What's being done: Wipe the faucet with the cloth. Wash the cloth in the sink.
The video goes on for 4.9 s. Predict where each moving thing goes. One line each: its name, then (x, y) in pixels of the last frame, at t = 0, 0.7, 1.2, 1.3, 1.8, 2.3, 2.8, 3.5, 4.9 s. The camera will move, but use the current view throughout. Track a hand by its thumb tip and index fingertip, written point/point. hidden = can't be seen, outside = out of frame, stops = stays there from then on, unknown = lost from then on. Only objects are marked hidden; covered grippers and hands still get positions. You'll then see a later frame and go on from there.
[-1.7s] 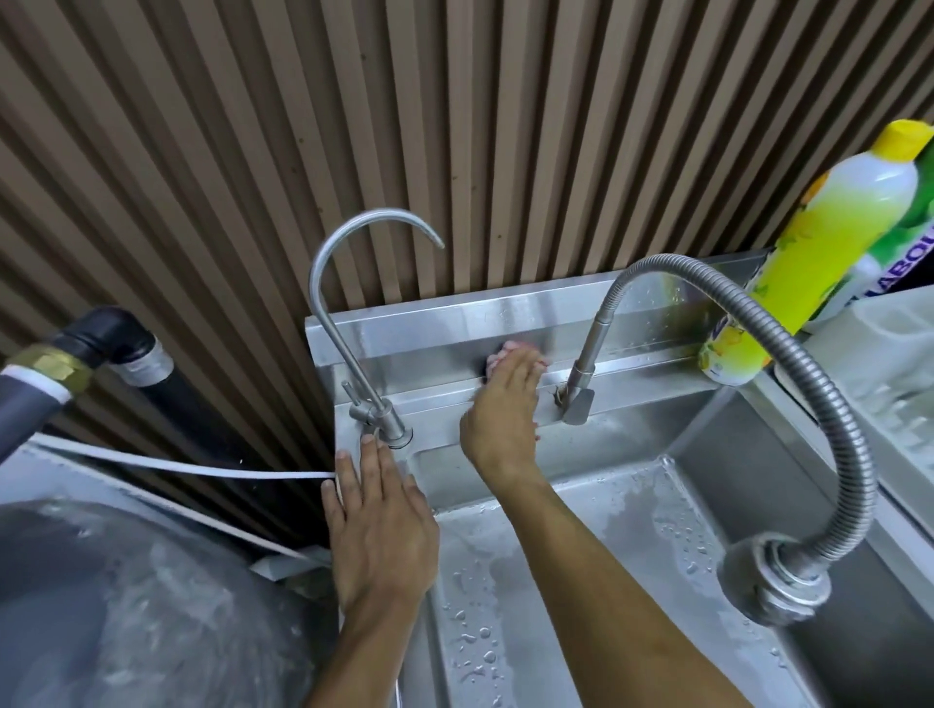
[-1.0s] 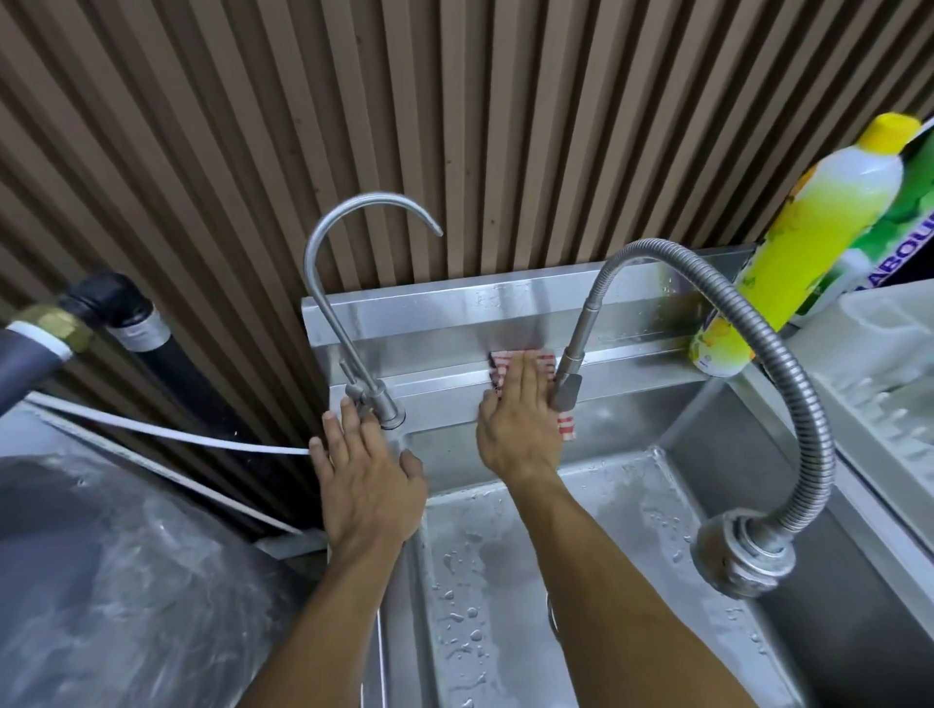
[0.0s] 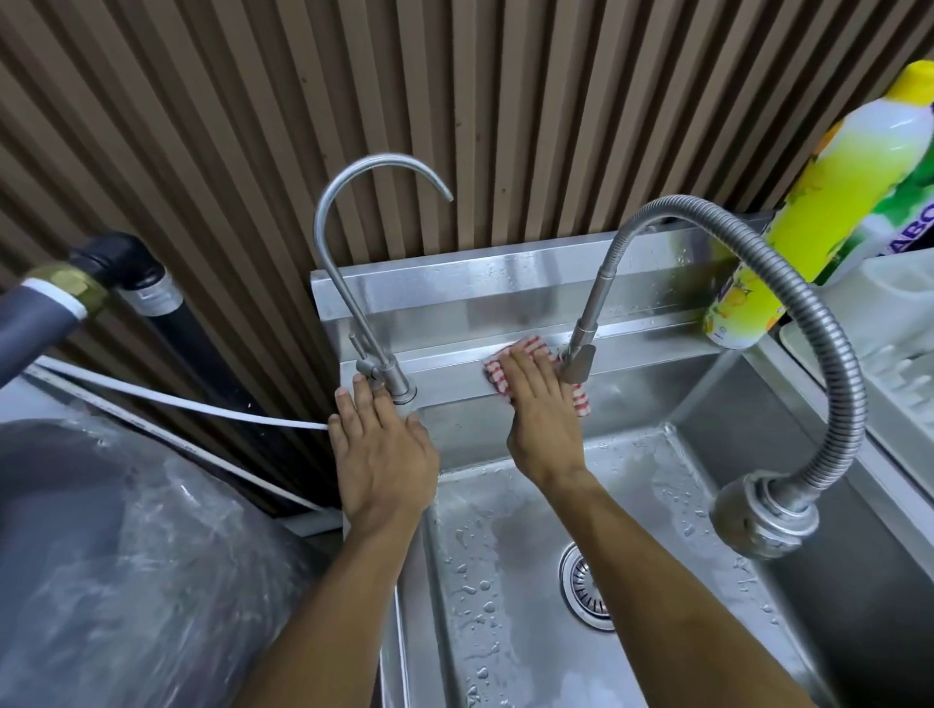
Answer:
red and white checkered cloth: (534, 375) (608, 330) (629, 336) (622, 348) (606, 354) (548, 408) (502, 415) hidden (519, 552)
left hand: (408, 420)/(371, 387) (462, 464)/(429, 398) (537, 388)/(546, 339) (539, 388)/(547, 339) (534, 388)/(547, 335) (524, 366)/(527, 351) (475, 346)/(485, 368) (474, 373)/(480, 375) (520, 490)/(497, 475)
right hand: (523, 413)/(506, 356) (608, 343)/(597, 307) (604, 354)/(614, 319) (589, 354)/(592, 321) (603, 381)/(597, 338) (576, 388)/(545, 376) (534, 393)/(497, 381) (431, 451)/(408, 450) (543, 598)/(510, 569)

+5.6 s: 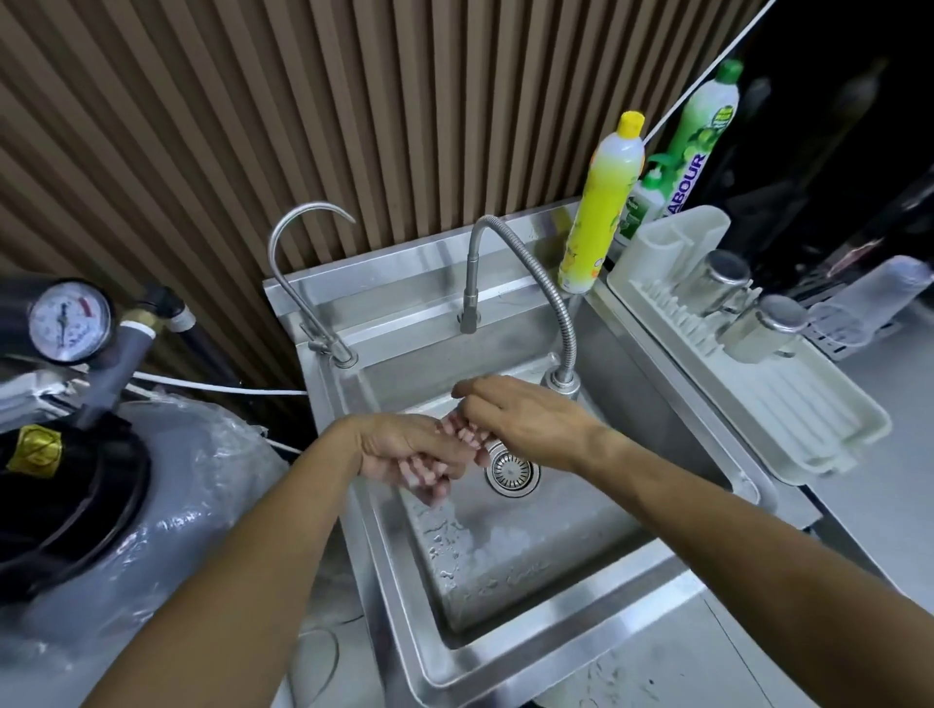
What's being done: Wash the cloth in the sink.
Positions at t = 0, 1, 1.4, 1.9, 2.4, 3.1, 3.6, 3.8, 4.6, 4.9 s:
red and white checkered cloth: (442, 454) (467, 428) (476, 434) (469, 427) (472, 431) (492, 428) (513, 444) (513, 437) (454, 427) (442, 413)
left hand: (476, 459)/(480, 468) (475, 473)/(451, 456) (455, 433)/(464, 420) (468, 454)/(460, 455) (461, 443)/(456, 451) (484, 407)/(471, 409) (484, 425)/(483, 428) (491, 410)/(488, 419) (477, 431)/(467, 415) (440, 401)/(422, 399)
right hand: (492, 418)/(473, 407) (477, 421)/(473, 414) (487, 468)/(499, 455) (479, 465)/(475, 389) (480, 425)/(485, 428) (483, 478)/(512, 456) (498, 490)/(524, 478) (507, 482)/(527, 470) (457, 420)/(451, 421) (465, 393)/(448, 393)

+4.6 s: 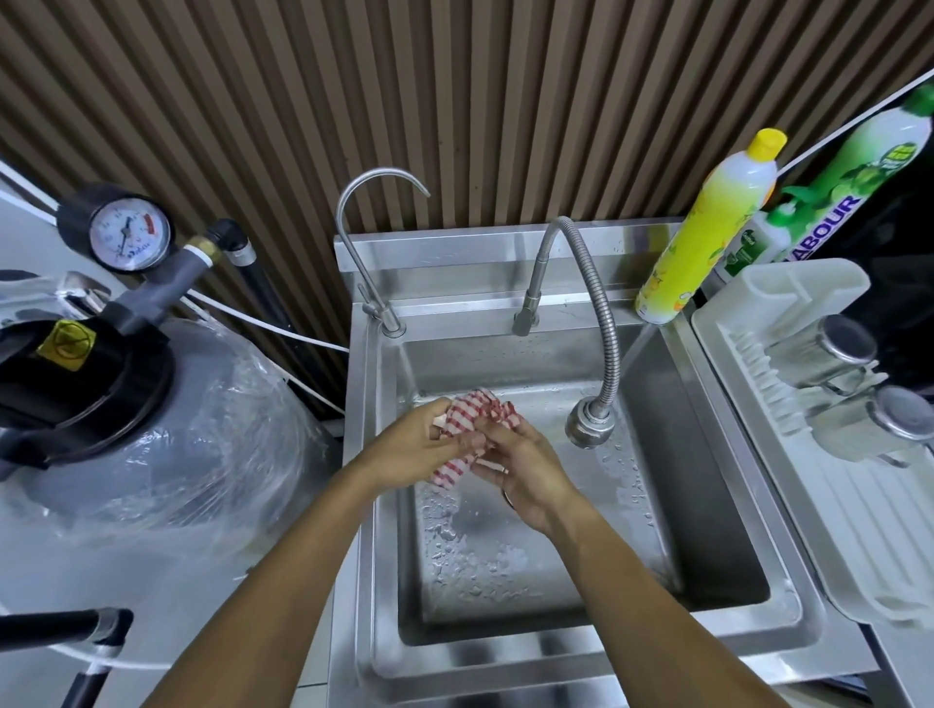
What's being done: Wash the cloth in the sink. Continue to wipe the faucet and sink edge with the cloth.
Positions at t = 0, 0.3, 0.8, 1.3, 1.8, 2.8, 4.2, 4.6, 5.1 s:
red and white checkered cloth: (468, 428) (461, 411) (474, 449) (477, 420) (436, 426) (485, 311) (478, 241) (503, 243) (501, 243)
left hand: (488, 440)/(486, 419) (460, 398)/(446, 390) (459, 446)/(445, 455) (462, 421)/(444, 416) (434, 378)/(425, 373) (387, 362)/(385, 352) (389, 349)/(373, 319) stops
right hand: (473, 422)/(469, 421) (490, 397)/(474, 392) (474, 445)/(477, 424) (473, 439)/(487, 414) (465, 423)/(459, 425) (441, 337)/(472, 297) (451, 259)/(476, 224) (482, 256)/(523, 235) (461, 258)/(504, 229)

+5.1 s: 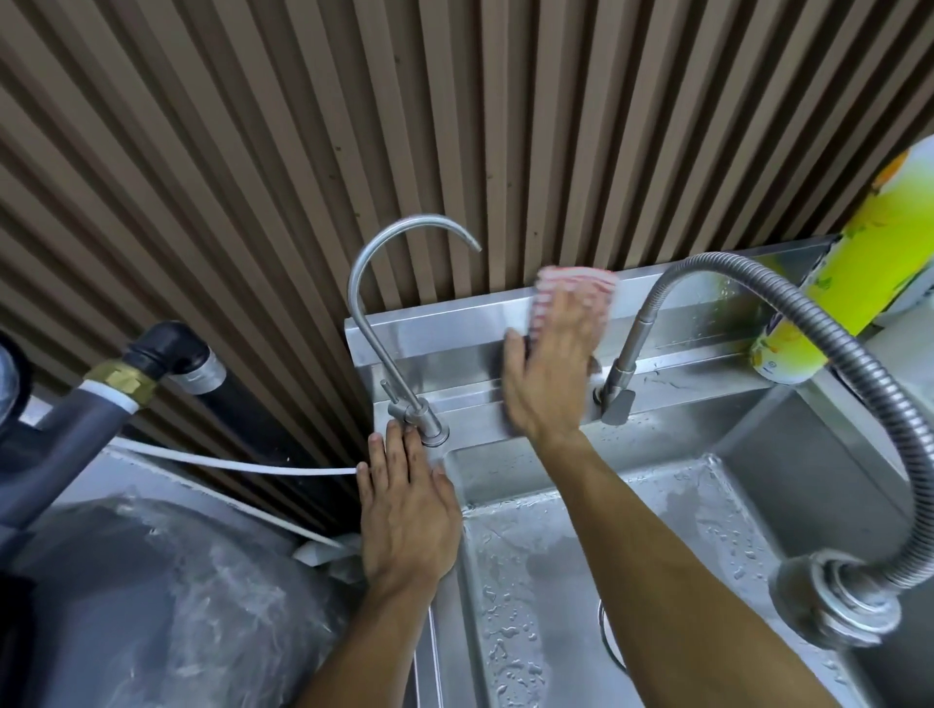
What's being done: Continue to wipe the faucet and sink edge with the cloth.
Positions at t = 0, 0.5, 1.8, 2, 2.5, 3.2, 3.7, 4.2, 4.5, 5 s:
red and white checkered cloth: (571, 302) (413, 339) (532, 401) (481, 427) (398, 447) (432, 461) (499, 412) (535, 391) (565, 430) (651, 358)
left hand: (435, 467)/(410, 426) (432, 467)/(402, 425) (427, 478)/(398, 433) (436, 544)/(405, 490) (432, 598)/(398, 528) (434, 589)/(395, 524) (482, 503)/(472, 449) (516, 421)/(494, 380) (529, 432)/(499, 383) (552, 420)/(553, 375)
right hand: (517, 329)/(573, 284) (429, 391)/(377, 368) (508, 431)/(499, 388) (464, 459)/(449, 421) (373, 485)/(363, 435) (445, 493)/(415, 455) (500, 429)/(498, 389) (525, 399)/(523, 363) (567, 450)/(552, 420) (632, 387)/(629, 333)

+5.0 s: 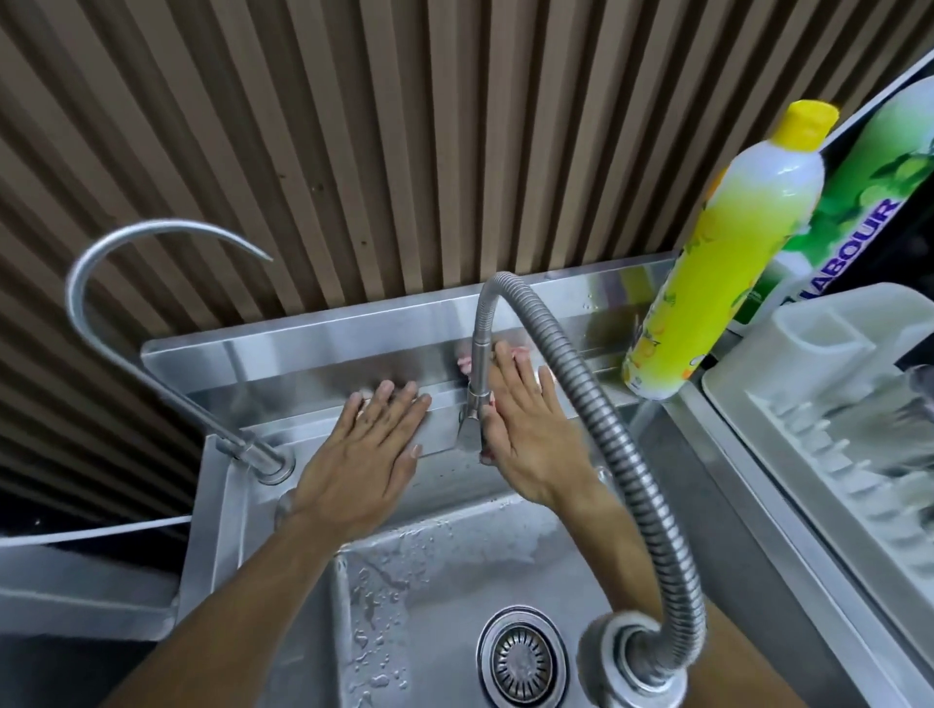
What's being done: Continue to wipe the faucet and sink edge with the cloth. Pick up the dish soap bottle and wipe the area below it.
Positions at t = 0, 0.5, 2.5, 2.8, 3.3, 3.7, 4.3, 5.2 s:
red and white checkered cloth: (501, 380) (565, 384) (508, 293) (526, 390) (577, 386) (554, 405) (593, 384) (606, 380)
yellow dish soap bottle: (727, 255) (727, 255) (727, 255) (727, 255) (727, 255) (727, 255) (746, 254) (914, 310)
left hand: (411, 447)/(417, 397) (415, 446)/(421, 402) (409, 432)/(371, 371) (416, 444)/(425, 392) (427, 446)/(429, 406) (467, 510)/(467, 474) (617, 409)/(594, 362) (641, 410)/(599, 348)
right hand: (482, 412)/(489, 351) (527, 401)/(544, 366) (492, 354)/(477, 284) (489, 431)/(478, 376) (530, 410)/(543, 356) (674, 391)/(651, 372) (700, 276)/(762, 242) (855, 334)/(909, 297)

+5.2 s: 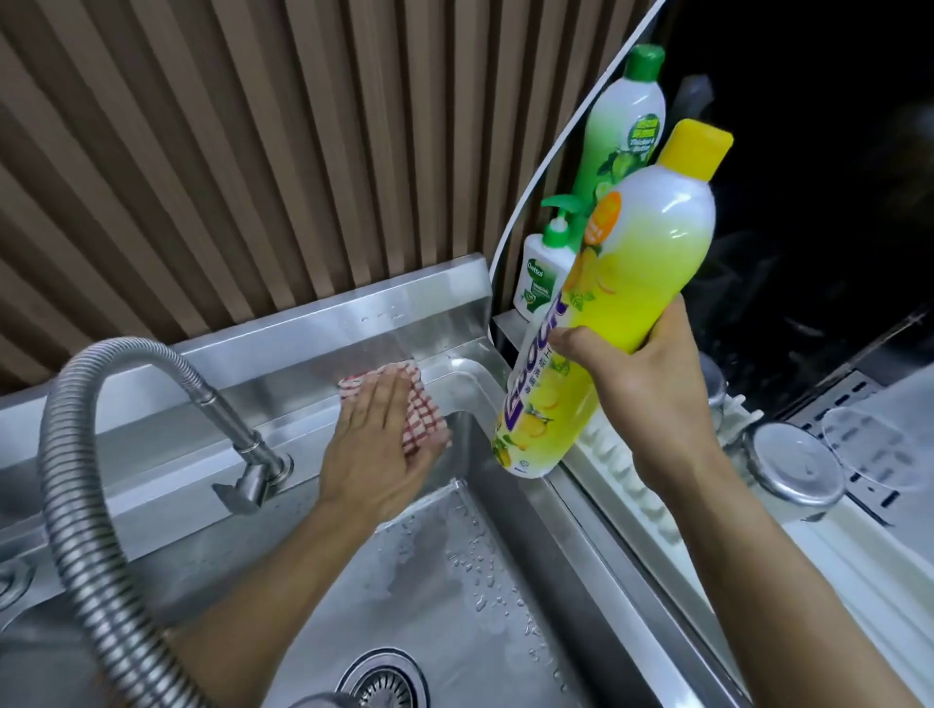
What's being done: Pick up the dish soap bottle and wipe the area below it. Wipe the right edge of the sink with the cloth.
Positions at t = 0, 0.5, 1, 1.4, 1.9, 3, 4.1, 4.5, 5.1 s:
red and white checkered cloth: (394, 404) (354, 425) (322, 345) (422, 293) (423, 315) (441, 373) (435, 409) (366, 437) (359, 438)
yellow dish soap bottle: (611, 302) (603, 303) (614, 319) (592, 303) (627, 302) (539, 249) (562, 226) (450, 261) (459, 263)
left hand: (438, 427)/(398, 369) (381, 455)/(366, 395) (307, 370)/(308, 319) (433, 338)/(445, 284) (426, 355)/(441, 300) (452, 410)/(466, 380) (441, 434)/(449, 394) (388, 472)/(376, 416) (355, 461)/(367, 414)
right hand: (557, 335)/(602, 291) (547, 341)/(587, 292) (565, 358)/(588, 303) (545, 349)/(563, 290) (576, 358)/(583, 296) (486, 271)/(550, 222) (516, 222)/(565, 204) (407, 287)/(466, 243) (437, 407)/(472, 371)

